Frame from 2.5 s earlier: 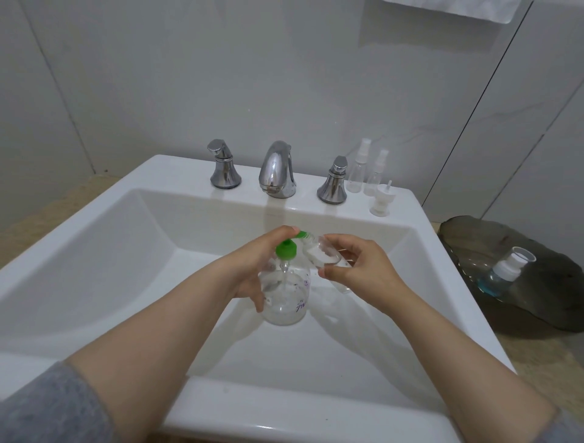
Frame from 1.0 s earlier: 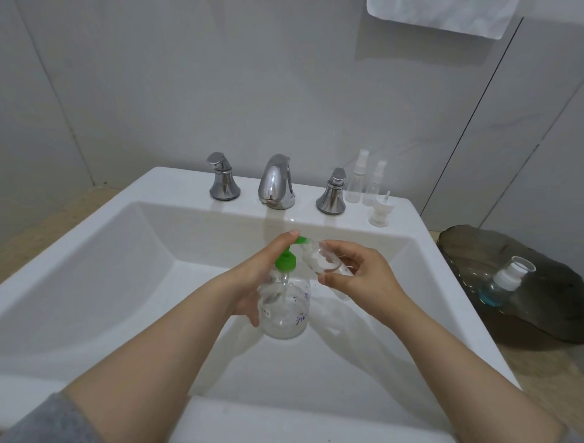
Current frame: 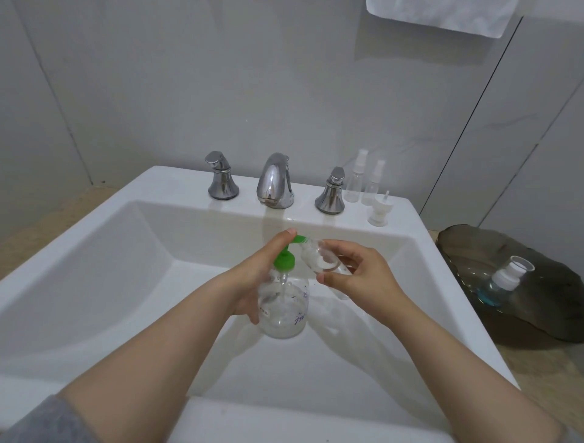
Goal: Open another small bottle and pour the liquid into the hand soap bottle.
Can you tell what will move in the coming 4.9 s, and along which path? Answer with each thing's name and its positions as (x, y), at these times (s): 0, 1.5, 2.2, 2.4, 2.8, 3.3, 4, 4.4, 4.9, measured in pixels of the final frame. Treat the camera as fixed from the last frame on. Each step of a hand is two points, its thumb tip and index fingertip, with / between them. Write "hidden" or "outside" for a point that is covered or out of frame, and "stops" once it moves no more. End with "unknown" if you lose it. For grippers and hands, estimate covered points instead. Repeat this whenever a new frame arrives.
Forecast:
left hand: (295, 231)/(289, 257) (301, 239)/(295, 260) (292, 232)/(291, 259) (299, 237)/(294, 262) (296, 240)/(294, 261) (291, 234)/(289, 256) (295, 237)/(294, 265) (306, 236)/(297, 262) (295, 241)/(296, 266)
right hand: (318, 278)/(316, 242) (318, 283)/(313, 251) (318, 279)/(315, 244) (318, 279)/(314, 245) (317, 283)/(313, 250) (317, 279)/(314, 244) (318, 280)/(314, 246) (319, 283)/(313, 249) (318, 288)/(311, 257)

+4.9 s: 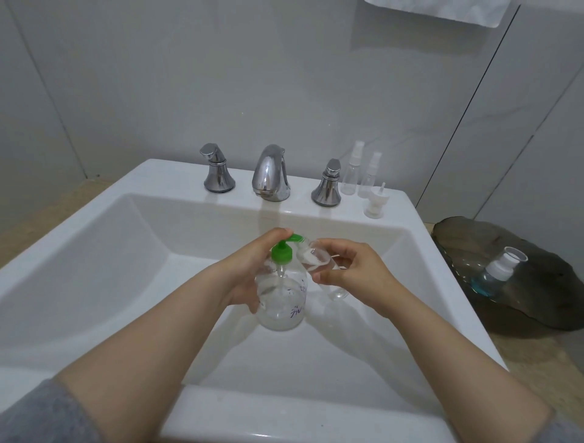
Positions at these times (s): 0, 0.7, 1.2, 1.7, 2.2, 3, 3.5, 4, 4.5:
left hand: (291, 233)/(293, 258) (299, 227)/(295, 251) (301, 224)/(294, 251) (306, 230)/(300, 252) (301, 228)/(296, 253) (297, 233)/(298, 257) (298, 227)/(295, 251) (300, 233)/(296, 253) (295, 226)/(294, 253)

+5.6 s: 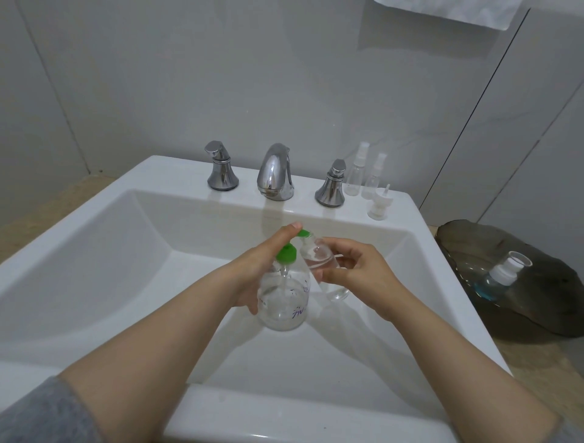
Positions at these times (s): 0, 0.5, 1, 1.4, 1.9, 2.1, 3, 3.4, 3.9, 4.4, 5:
left hand: (303, 222)/(297, 247) (311, 235)/(304, 254) (310, 226)/(302, 249) (311, 230)/(305, 251) (308, 232)/(301, 254) (308, 226)/(301, 249) (308, 228)/(298, 251) (307, 228)/(301, 251) (301, 239)/(301, 261) (299, 230)/(304, 254) (299, 239)/(302, 263)

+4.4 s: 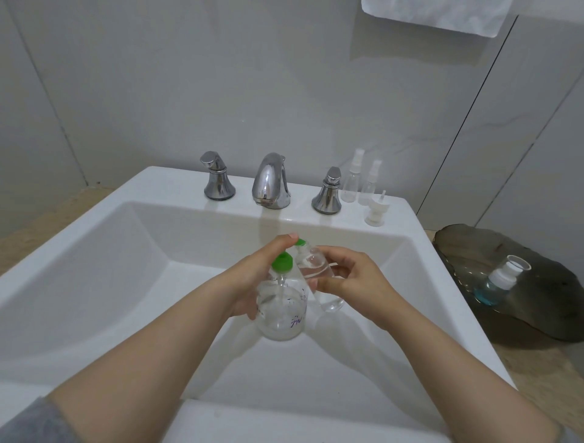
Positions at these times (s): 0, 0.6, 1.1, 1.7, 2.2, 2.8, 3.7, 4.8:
left hand: (296, 239)/(301, 262) (296, 248)/(299, 272) (297, 238)/(303, 266) (301, 247)/(299, 268) (303, 240)/(299, 264) (295, 246)/(299, 266) (301, 249)/(300, 267) (305, 248)/(300, 268)

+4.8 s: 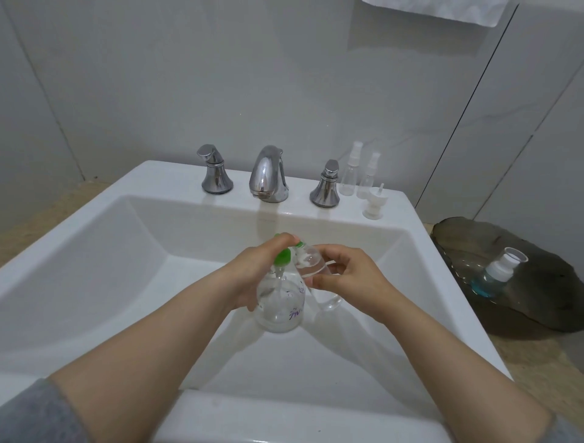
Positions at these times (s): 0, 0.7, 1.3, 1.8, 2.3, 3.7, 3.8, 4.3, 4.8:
left hand: (302, 240)/(298, 261) (304, 230)/(302, 252) (301, 239)/(298, 259) (308, 228)/(301, 248) (303, 238)/(301, 259) (306, 230)/(300, 252) (306, 227)/(302, 249) (308, 238)/(301, 259) (298, 233)/(300, 254)

